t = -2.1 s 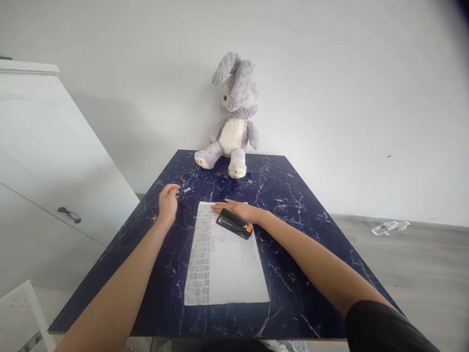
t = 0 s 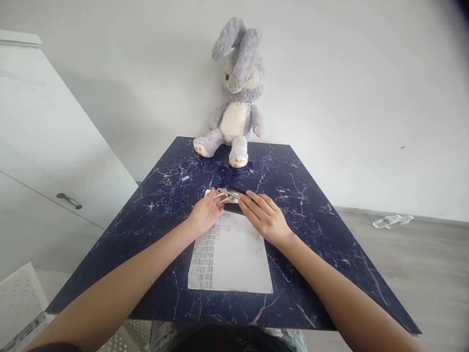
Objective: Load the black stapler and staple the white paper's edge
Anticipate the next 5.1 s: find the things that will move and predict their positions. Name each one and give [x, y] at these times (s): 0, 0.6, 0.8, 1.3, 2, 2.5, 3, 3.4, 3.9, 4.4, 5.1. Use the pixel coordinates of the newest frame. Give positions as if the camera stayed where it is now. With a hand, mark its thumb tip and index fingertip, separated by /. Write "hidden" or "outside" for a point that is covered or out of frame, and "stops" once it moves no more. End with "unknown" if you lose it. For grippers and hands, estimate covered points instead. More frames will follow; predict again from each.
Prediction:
black stapler: [236, 200] [240, 208] [241, 208] [241, 208] [241, 208] [241, 209] [241, 209] [240, 208] [246, 217] [265, 191] [265, 201]
white printed paper: [230, 242] [230, 242] [230, 242] [230, 242] [230, 242] [230, 242] [230, 242] [230, 242] [230, 242] [230, 241] [219, 260]
silver staple strip: [185, 178] [185, 178] [185, 178] [185, 178] [207, 185] [218, 204] hidden hidden hidden hidden hidden
silver staple strip: hidden [214, 190] [237, 190] [285, 189] [280, 193] stops
left hand: [216, 188]/[225, 191] [217, 194]/[217, 192] [235, 218]/[233, 217] [195, 181]/[194, 175] [206, 183]/[208, 181] [226, 205]/[225, 203] [227, 207]/[227, 206] [226, 208]/[227, 205] [226, 226]/[231, 209] [231, 209]/[234, 198] [230, 222]/[243, 210]
right hand: [251, 212]/[236, 204] [241, 214]/[242, 202] [245, 220]/[239, 209] [286, 186]/[287, 187] [300, 184]/[296, 185] [243, 213]/[242, 201] [243, 218]/[238, 202] [244, 217]/[238, 203] [248, 222]/[242, 211] [264, 196]/[265, 188] [266, 204]/[265, 196]

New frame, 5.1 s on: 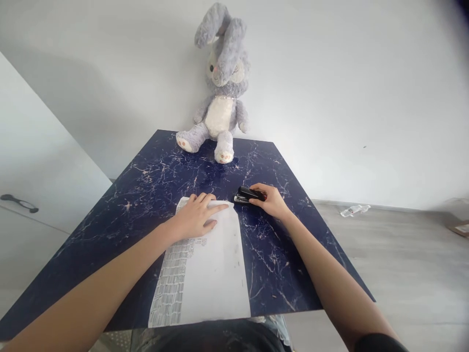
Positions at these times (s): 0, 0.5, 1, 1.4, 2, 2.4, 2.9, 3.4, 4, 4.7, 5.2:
black stapler: [250, 197] [251, 205] [246, 205] [246, 206] [246, 207] [246, 208] [240, 208] [253, 194] [271, 212] [248, 215] [172, 206]
white printed paper: [204, 258] [201, 262] [208, 264] [208, 264] [208, 264] [208, 264] [208, 264] [208, 264] [265, 247] [236, 245] [159, 241]
left hand: [216, 219]/[228, 206] [213, 215]/[223, 203] [220, 223]/[237, 213] [227, 229]/[239, 214] [232, 234]/[243, 214] [232, 236]/[243, 217] [230, 234]/[241, 218] [218, 209]/[226, 204] [194, 185]/[197, 188] unknown
right hand: [251, 199]/[250, 192] [252, 208]/[249, 200] [241, 201]/[241, 202] [240, 200]/[242, 204] [239, 199]/[243, 208] [238, 201]/[243, 208] [234, 207]/[240, 209] [249, 195]/[256, 197] [266, 217]/[272, 216] [230, 196]/[229, 183] [160, 189]/[155, 177]

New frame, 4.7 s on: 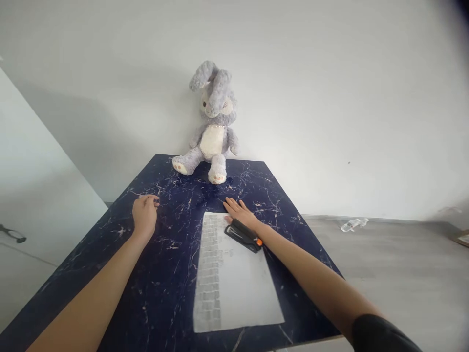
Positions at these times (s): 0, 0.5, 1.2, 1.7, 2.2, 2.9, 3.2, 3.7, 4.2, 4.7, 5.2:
black stapler: [244, 236] [167, 230] [242, 240] [237, 237] [229, 230] [228, 231] [224, 227] [228, 232] stops
white printed paper: [233, 270] [153, 269] [232, 275] [222, 268] stops
silver staple strip: hidden hidden hidden hidden hidden hidden hidden [192, 210] [236, 210] [262, 210] [262, 209]
silver staple strip: [257, 208] [257, 208] [257, 208] [257, 208] [257, 208] [257, 208] [257, 208] [257, 208] [257, 208] [227, 209] [196, 210]
right hand: [225, 217]/[224, 204] [156, 213]/[152, 201] [224, 222]/[214, 212] [240, 250]/[231, 228] [237, 230]/[229, 220] [234, 236]/[226, 224] [237, 235]/[220, 230] [232, 237]/[228, 223] [237, 236]/[233, 238] [264, 208]/[266, 210] [252, 213]/[250, 212]

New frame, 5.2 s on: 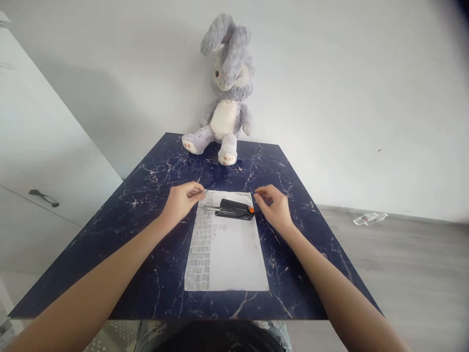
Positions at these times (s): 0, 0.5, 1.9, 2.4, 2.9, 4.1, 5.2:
black stapler: [234, 209] [235, 212] [239, 214] [261, 194] [260, 196] [250, 206] [247, 208]
silver staple strip: [203, 191] [212, 210] hidden hidden hidden hidden hidden
left hand: [206, 197]/[203, 195] [218, 212]/[216, 210] [221, 217]/[224, 198] [219, 220]/[224, 205] [227, 222]/[233, 206] [229, 237]/[243, 216] [231, 241]/[244, 222]
right hand: [259, 196]/[257, 196] [248, 203]/[245, 207] [243, 213]/[242, 206] [263, 195]/[264, 189] [263, 197]/[260, 190] [250, 201]/[249, 204] [246, 204]/[244, 204]

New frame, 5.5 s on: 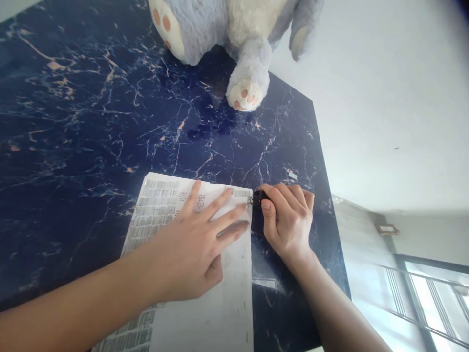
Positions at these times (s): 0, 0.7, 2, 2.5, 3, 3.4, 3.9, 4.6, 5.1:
black stapler: [261, 198] [251, 198] [287, 212] [288, 215] [183, 172] [103, 168] [167, 180] [240, 208] [255, 213]
white printed paper: [187, 269] [187, 269] [261, 259] [261, 248] [145, 235] [177, 304] stops
left hand: [225, 256]/[254, 229] [224, 255]/[253, 229] [184, 170]/[194, 179] [81, 91]/[133, 118] outside outside outside [204, 193]/[221, 175] [210, 222]/[228, 186]
right hand: [266, 199]/[257, 192] [252, 203]/[250, 187] [288, 222]/[290, 214] [273, 186]/[270, 163] [155, 142]/[149, 120] [92, 103]/[83, 90] [176, 204]/[175, 183] [248, 215]/[244, 191] [262, 221]/[256, 201]

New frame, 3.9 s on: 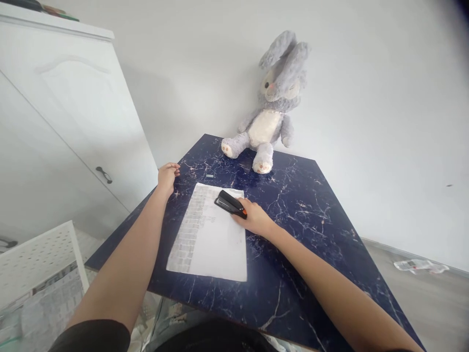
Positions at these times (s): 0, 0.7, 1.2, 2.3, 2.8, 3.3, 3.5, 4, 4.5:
black stapler: [231, 204] [267, 216] [276, 218] [273, 218] [268, 205] [277, 207] [266, 218] stops
left hand: [177, 170]/[180, 167] [248, 210]/[256, 203] [252, 225]/[260, 207] [248, 230]/[254, 203] [252, 196]/[252, 196] [239, 183]/[240, 185] [242, 191]/[246, 186] [254, 225]/[255, 232] [220, 177]/[223, 172]
right hand: [235, 215]/[234, 206] [272, 218]/[268, 207] [280, 221]/[276, 212] [290, 227]/[275, 212] [279, 218]/[267, 208] [279, 214]/[274, 202] [268, 222]/[266, 212] [267, 232]/[257, 232] [313, 199]/[310, 198]

